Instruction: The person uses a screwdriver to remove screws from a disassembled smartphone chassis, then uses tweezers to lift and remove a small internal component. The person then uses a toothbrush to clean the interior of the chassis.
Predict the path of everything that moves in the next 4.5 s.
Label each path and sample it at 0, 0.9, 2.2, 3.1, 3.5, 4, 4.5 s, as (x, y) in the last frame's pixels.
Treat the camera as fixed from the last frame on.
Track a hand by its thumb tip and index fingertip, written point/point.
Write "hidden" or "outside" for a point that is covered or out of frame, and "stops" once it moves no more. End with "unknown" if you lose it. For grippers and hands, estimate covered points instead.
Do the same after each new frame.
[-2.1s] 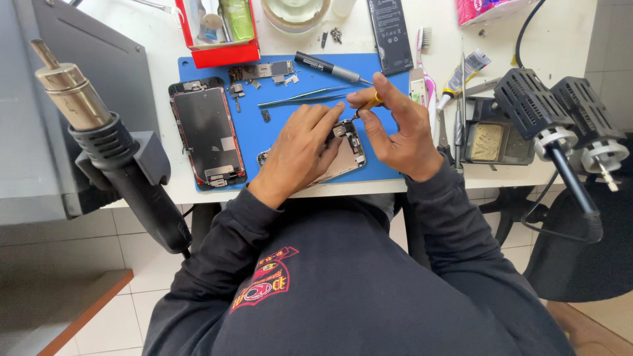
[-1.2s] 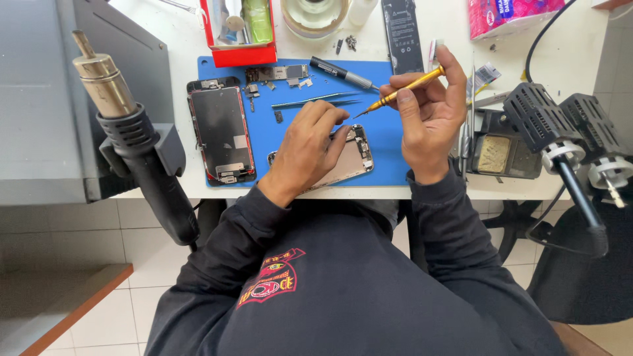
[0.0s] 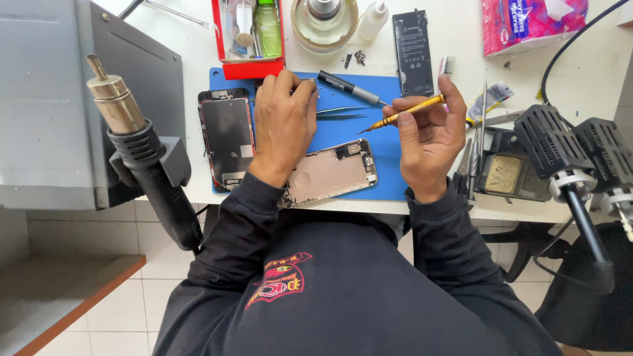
gold precision screwdriver: (405, 114) (413, 112) (410, 130) (412, 124) (420, 127) (401, 146) (388, 149)
rose-gold phone chassis: (326, 174) (326, 174) (335, 171) (334, 172) (334, 172) (340, 169) (343, 168)
left hand: (312, 91)/(313, 91) (327, 114)/(323, 109) (350, 148)/(338, 158) (349, 148)/(337, 157) (344, 154)/(342, 141) (334, 150)/(343, 134) (333, 155)/(347, 128)
right hand: (406, 112)/(443, 77) (412, 109)/(449, 77) (414, 125)/(445, 104) (415, 115)/(439, 104) (425, 118)/(451, 99) (382, 149)/(393, 117) (370, 153)/(374, 137)

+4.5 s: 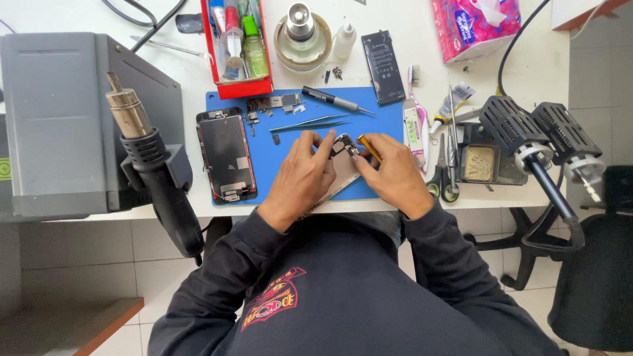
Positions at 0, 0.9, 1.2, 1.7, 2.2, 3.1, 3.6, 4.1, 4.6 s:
gold precision screwdriver: (372, 151) (402, 88) (394, 98) (379, 108) (360, 124) (370, 127) (372, 133) (372, 128) (382, 125)
rose-gold phone chassis: (332, 172) (348, 140) (342, 144) (348, 139) (350, 140) (348, 148) (347, 147) (347, 149) (349, 160)
left hand: (322, 161)/(332, 135) (310, 108)/(317, 78) (309, 108)/(320, 84) (319, 115)/(322, 86) (319, 123)/(322, 94) (319, 125)/(323, 93) (315, 124)/(319, 94) (316, 126)/(320, 94) (318, 127)/(323, 104)
right hand: (356, 157)/(358, 142) (386, 88)/(382, 82) (372, 93)/(376, 79) (362, 100)/(368, 82) (350, 115)/(345, 97) (347, 128)/(339, 102) (350, 138)/(343, 105) (349, 139)/(338, 103) (358, 134)/(345, 108)

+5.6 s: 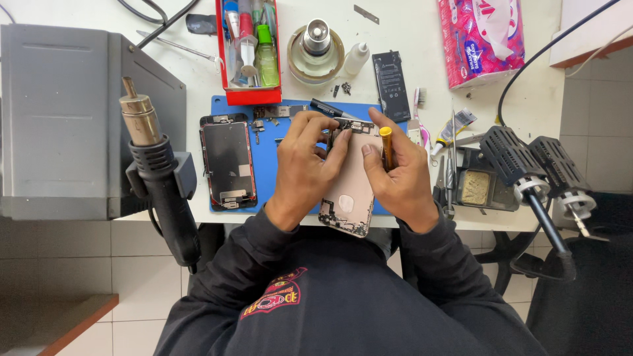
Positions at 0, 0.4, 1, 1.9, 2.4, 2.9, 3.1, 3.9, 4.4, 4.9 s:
gold precision screwdriver: (388, 151) (379, 162) (375, 160) (374, 156) (385, 146) (393, 138) (393, 137) (385, 143) (386, 140) (440, 139)
left hand: (347, 130)/(337, 126) (342, 133)/(338, 129) (332, 135)/(334, 133) (331, 134)/(334, 134) (332, 132)/(337, 130) (342, 142)/(335, 125) (345, 151)/(334, 125) (338, 157)/(335, 128) (339, 156)/(337, 131) (335, 159)/(338, 139)
right hand: (373, 149)/(370, 113) (364, 152)/(366, 117) (363, 154)/(362, 119) (364, 151)/(361, 119) (372, 149)/(369, 116) (378, 143)/(376, 107) (378, 138)/(376, 103) (374, 147)/(366, 119) (373, 145)/(367, 115) (468, 110)/(435, 112)

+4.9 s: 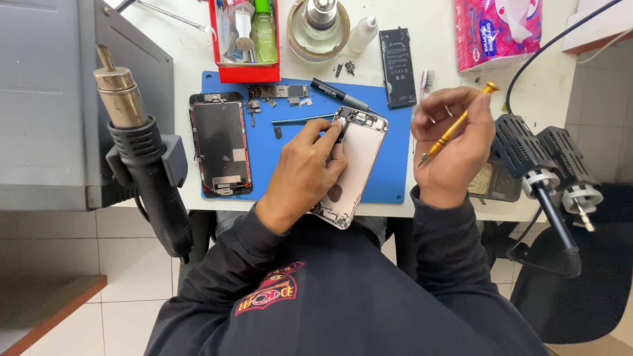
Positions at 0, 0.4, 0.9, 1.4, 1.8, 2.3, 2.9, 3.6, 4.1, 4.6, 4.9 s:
gold precision screwdriver: (453, 129) (427, 126) (396, 159) (391, 178) (390, 180) (388, 185) (398, 182) (395, 184) (398, 176) (394, 168) (395, 170)
rose-gold phone chassis: (348, 166) (342, 167) (340, 169) (339, 171) (336, 168) (336, 168) (340, 176) stops
right hand: (487, 98)/(449, 98) (400, 120)/(414, 119) (363, 148)/(372, 145) (359, 151)/(361, 153) (356, 149)/(353, 149) (357, 154)/(354, 153) (364, 157)/(367, 157) (359, 158)/(359, 156) (363, 158)/(365, 157) stops

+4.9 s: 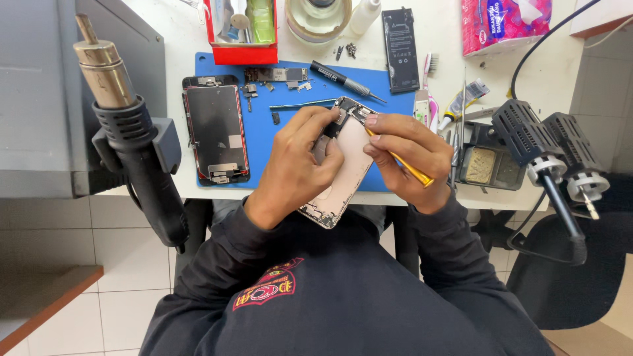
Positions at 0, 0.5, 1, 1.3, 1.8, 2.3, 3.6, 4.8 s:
gold precision screwdriver: (398, 157) (417, 144) (397, 138) (398, 142) (444, 122) (424, 119) (388, 136) (383, 133)
rose-gold phone chassis: (337, 163) (339, 162) (339, 158) (338, 158) (341, 157) (331, 158) stops
left hand: (330, 141)/(340, 113) (327, 139)/(338, 111) (331, 143)/(340, 111) (339, 138)/(339, 108) (336, 135)/(340, 110) (329, 142)/(344, 110) (331, 145)/(350, 129) (333, 142)/(350, 129)
right hand: (365, 144)/(371, 143) (392, 124)/(385, 92) (387, 113)/(365, 100) (388, 118)/(365, 105) (449, 127)/(434, 77) (444, 103)/(420, 95) (371, 137)/(391, 117) (375, 138)/(377, 122)

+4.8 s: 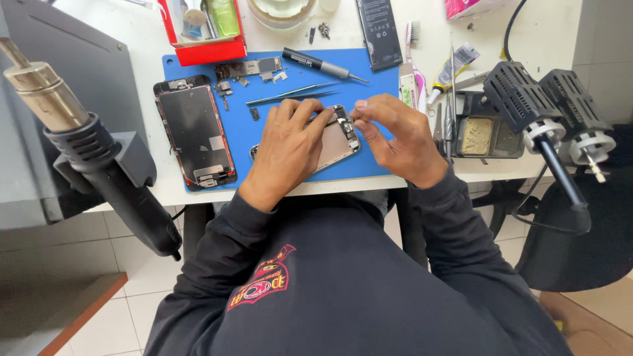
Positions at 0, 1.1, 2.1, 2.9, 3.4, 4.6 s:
gold precision screwdriver: (362, 116) (366, 115) (367, 115) (381, 108) (392, 90) (390, 77)
left hand: (317, 131)/(331, 114) (316, 132)/(332, 114) (316, 131)/(331, 112) (314, 132)/(331, 107) (334, 127)/(329, 119) (309, 75)/(303, 83)
right hand: (356, 122)/(354, 106) (359, 122)/(361, 90) (353, 122)/(362, 85) (376, 111)/(394, 76) (395, 84)/(425, 46) (391, 73)/(420, 38)

